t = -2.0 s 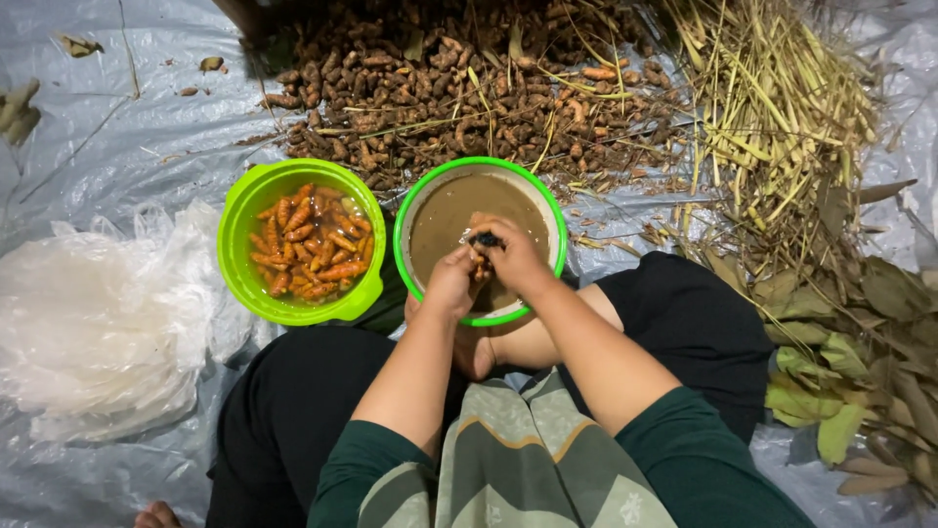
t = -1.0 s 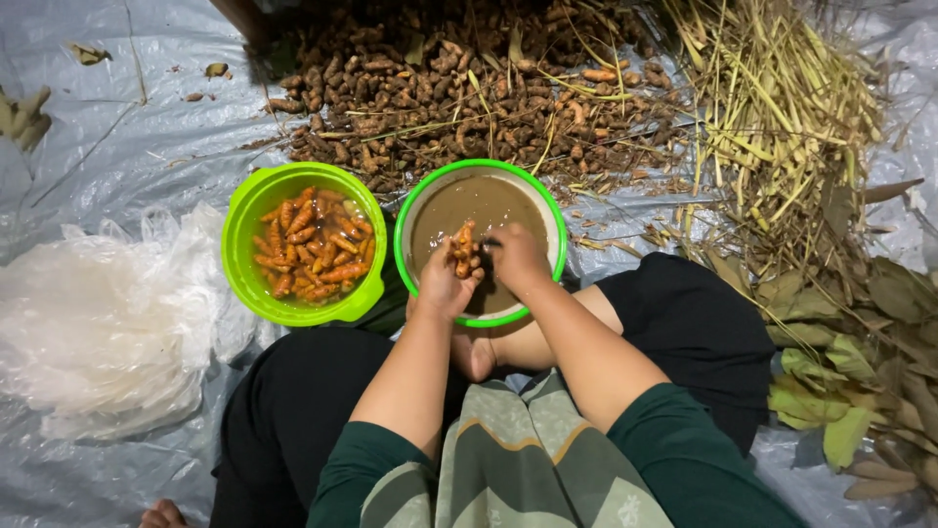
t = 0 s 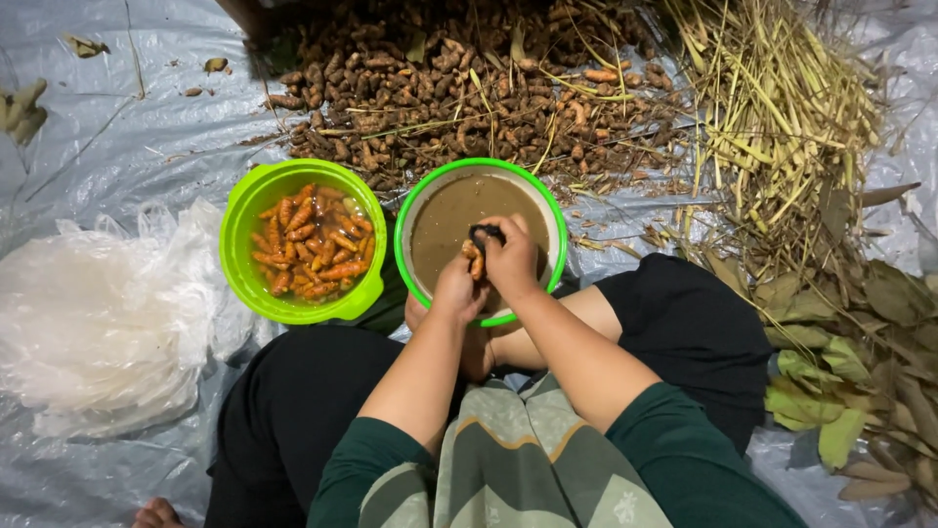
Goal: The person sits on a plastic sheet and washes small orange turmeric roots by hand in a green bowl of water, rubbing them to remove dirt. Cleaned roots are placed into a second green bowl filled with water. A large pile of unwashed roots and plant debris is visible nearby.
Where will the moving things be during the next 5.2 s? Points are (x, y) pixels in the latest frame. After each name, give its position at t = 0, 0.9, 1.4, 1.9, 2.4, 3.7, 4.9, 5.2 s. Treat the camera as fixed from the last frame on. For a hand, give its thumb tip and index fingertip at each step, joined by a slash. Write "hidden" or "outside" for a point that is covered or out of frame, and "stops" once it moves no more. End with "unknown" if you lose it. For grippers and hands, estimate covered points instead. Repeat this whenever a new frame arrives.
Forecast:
branched orange turmeric root: (473, 260) (463, 249) (472, 250) (475, 256) (467, 246) (457, 242) (463, 240) (465, 240)
black scrubbing pad: (488, 235) (487, 246) (491, 243) (493, 241) (496, 258) (491, 254) (497, 222) (493, 251)
left hand: (472, 245)/(485, 254) (456, 243)/(459, 234) (469, 245)/(470, 240) (471, 254)/(477, 244) (465, 245)/(462, 229) (441, 231)/(453, 215) (495, 251)/(506, 243) (457, 232)/(456, 218)
right hand: (480, 232)/(482, 226) (479, 248)/(479, 240) (477, 244)/(475, 227) (480, 237)/(478, 232) (507, 252)/(507, 245) (492, 248)/(494, 238) (490, 226)/(496, 218) (500, 254)/(498, 245)

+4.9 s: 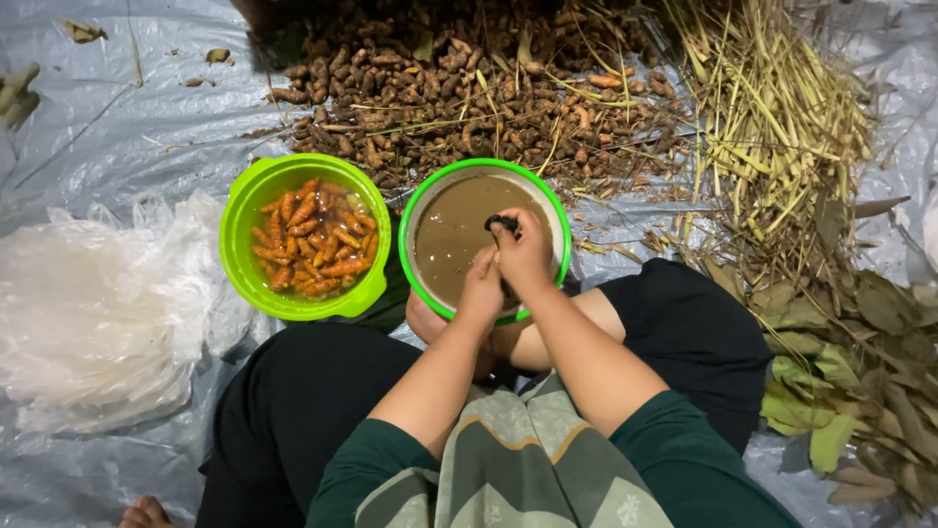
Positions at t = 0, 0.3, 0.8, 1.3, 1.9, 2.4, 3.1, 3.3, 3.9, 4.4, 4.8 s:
branched orange turmeric root: (466, 242) (467, 241) (468, 239) (470, 243) (476, 238) (472, 250) (487, 258) (483, 252) (465, 247) (465, 245) (473, 249)
black scrubbing pad: (501, 224) (495, 253) (484, 253) (492, 242) (487, 242) (497, 260) (501, 238) (508, 236) (517, 238) (489, 252) (494, 242)
left hand: (498, 254)/(509, 246) (460, 233)/(459, 220) (466, 238)/(468, 228) (465, 239)/(467, 225) (478, 248)/(477, 234) (468, 240)/(473, 224) (479, 242)/(489, 230) (474, 240)/(485, 230) (453, 230)/(460, 225) (459, 237)/(466, 236) (462, 238)/(474, 233)
right hand: (494, 228)/(500, 221) (501, 257)/(500, 247) (485, 255)/(479, 244) (490, 241)/(494, 238) (476, 238)/(479, 229) (501, 263)/(500, 255) (494, 238)/(497, 232) (491, 229)/(496, 227) (511, 226)/(514, 220) (480, 254)/(469, 245) (489, 244)/(478, 232)

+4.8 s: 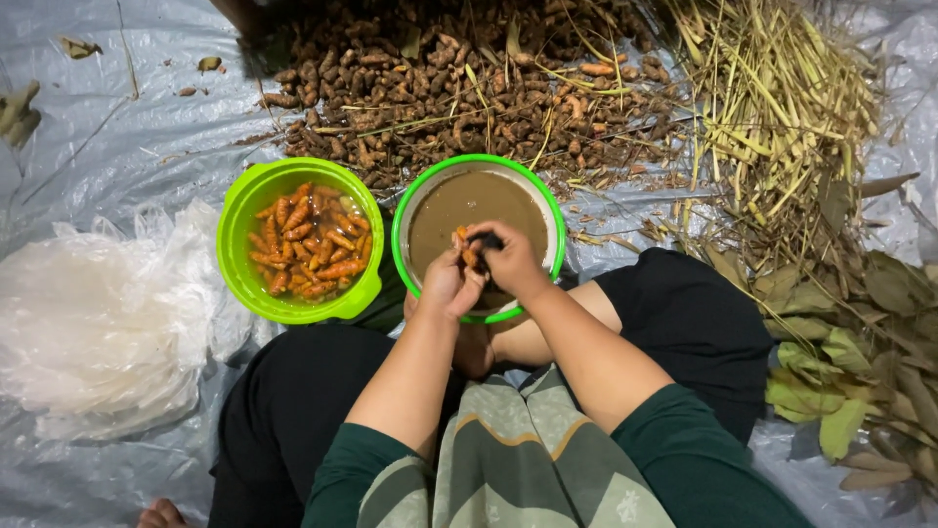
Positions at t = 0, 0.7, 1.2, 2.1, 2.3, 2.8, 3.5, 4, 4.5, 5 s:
black scrubbing pad: (487, 241) (485, 240) (501, 237) (505, 249) (495, 242) (481, 258) (484, 239) (487, 247) (483, 262) (488, 256)
small orange turmeric root: hidden hidden hidden hidden hidden (450, 253) (447, 252) (445, 252) (461, 269) (468, 266)
left hand: (457, 237)/(469, 232) (471, 240)/(470, 228) (485, 240)/(475, 252) (464, 250)/(453, 216) (449, 256)/(444, 230) (456, 253)/(453, 241) (457, 271)/(458, 249) (454, 261)/(443, 239) (478, 281)/(467, 256) (495, 282)/(478, 257)
right hand: (482, 242)/(470, 231) (479, 244)/(475, 227) (488, 219)/(497, 239) (487, 226)/(499, 236) (489, 254)/(491, 236) (485, 271)/(487, 253) (486, 246)/(482, 230) (491, 230)/(474, 222) (470, 267)/(468, 242) (481, 261)/(487, 253)

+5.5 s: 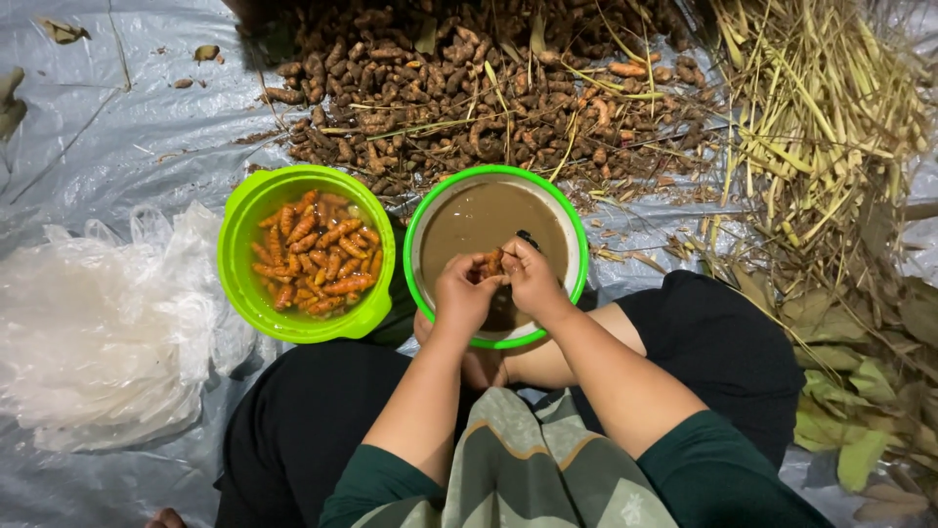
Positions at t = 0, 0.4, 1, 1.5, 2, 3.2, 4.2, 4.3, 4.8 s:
black scrubbing pad: (525, 242) (523, 262) (519, 295) (519, 295) (519, 295) (519, 295) (502, 259) (477, 257) (488, 245)
left hand: (512, 281)/(491, 257) (504, 270)/(486, 251) (494, 269)/(492, 256) (491, 271)/(478, 248) (484, 267)/(475, 232) (487, 280)/(477, 250) (496, 268)/(492, 255) (485, 270)/(487, 263) (490, 269)/(494, 256)
right hand: (507, 250)/(507, 260) (513, 242)/(510, 257) (523, 251)/(509, 234) (497, 255)/(499, 257) (508, 265)/(507, 251) (513, 250)/(516, 223) (511, 230)/(494, 226) (487, 259)/(467, 245) (489, 259)/(471, 249)

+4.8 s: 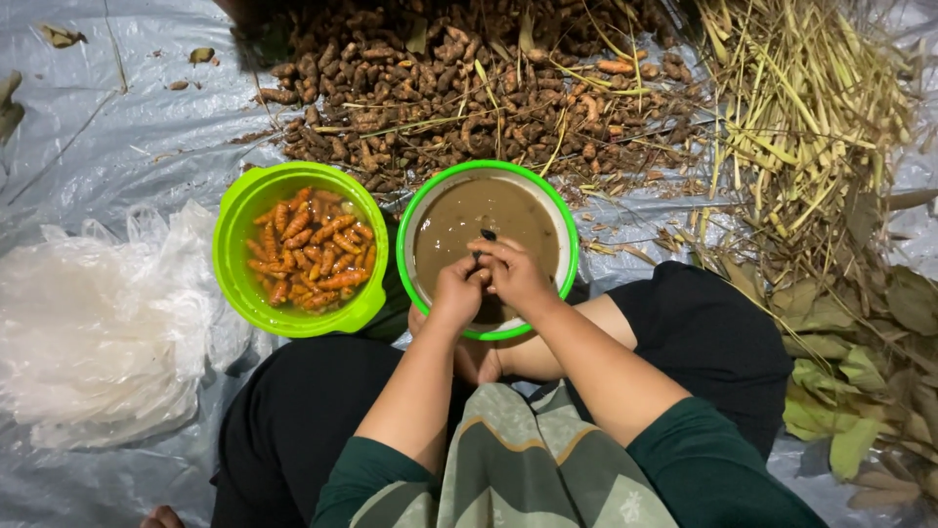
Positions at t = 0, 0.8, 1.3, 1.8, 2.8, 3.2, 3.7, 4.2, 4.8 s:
black scrubbing pad: (485, 243) (499, 261) (508, 251) (487, 252) (495, 242) (499, 247) (504, 242) (483, 263) (498, 251)
small orange turmeric root: (479, 267) (481, 255) (467, 249) (480, 268) (483, 252) (490, 254) (471, 247) (477, 253) (470, 249)
left hand: (488, 269)/(492, 257) (490, 266)/(479, 244) (481, 259)/(463, 250) (494, 275)/(491, 263) (480, 262)/(486, 248) (484, 265)/(488, 249) (467, 250)/(473, 237) (480, 261)/(487, 254) (469, 254)/(465, 240)
right hand: (487, 258)/(469, 247) (508, 264)/(507, 241) (504, 228)/(498, 222) (500, 255)/(482, 237) (503, 226)/(484, 224) (508, 226)/(492, 224) (499, 238)/(501, 233) (476, 259)/(485, 257) (504, 253)/(500, 241)

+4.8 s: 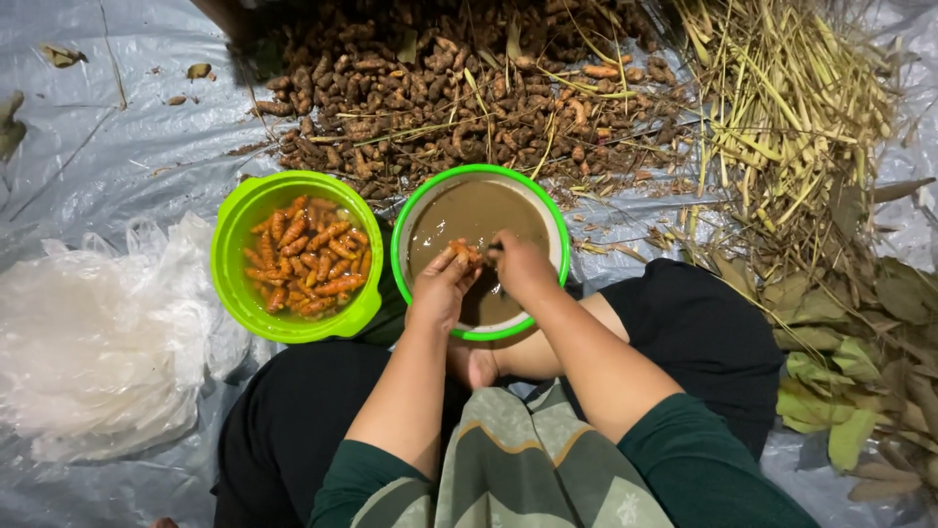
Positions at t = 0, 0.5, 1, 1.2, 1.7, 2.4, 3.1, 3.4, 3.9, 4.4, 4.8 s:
small orange turmeric root: (465, 252) (471, 258) (473, 265) (469, 261) (457, 250) (466, 254) (468, 253) (478, 267) (475, 262) stops
left hand: (463, 258)/(459, 244) (482, 267)/(481, 261) (483, 272)/(481, 262) (477, 272)/(480, 267) (460, 256)/(453, 239) (471, 260)/(465, 250) (471, 259)/(466, 240) (485, 269)/(492, 273) (466, 271)/(481, 251) (470, 258)/(467, 242) (481, 262)/(475, 250)
right hand: (498, 256)/(494, 244) (490, 238)/(481, 234) (482, 238)/(471, 235) (471, 251)/(464, 245) (498, 268)/(498, 258) (491, 248)/(478, 241) (499, 237)/(497, 235) (479, 252)/(471, 243) (481, 250)/(476, 250) (501, 273)/(494, 256) (484, 257)/(484, 250)

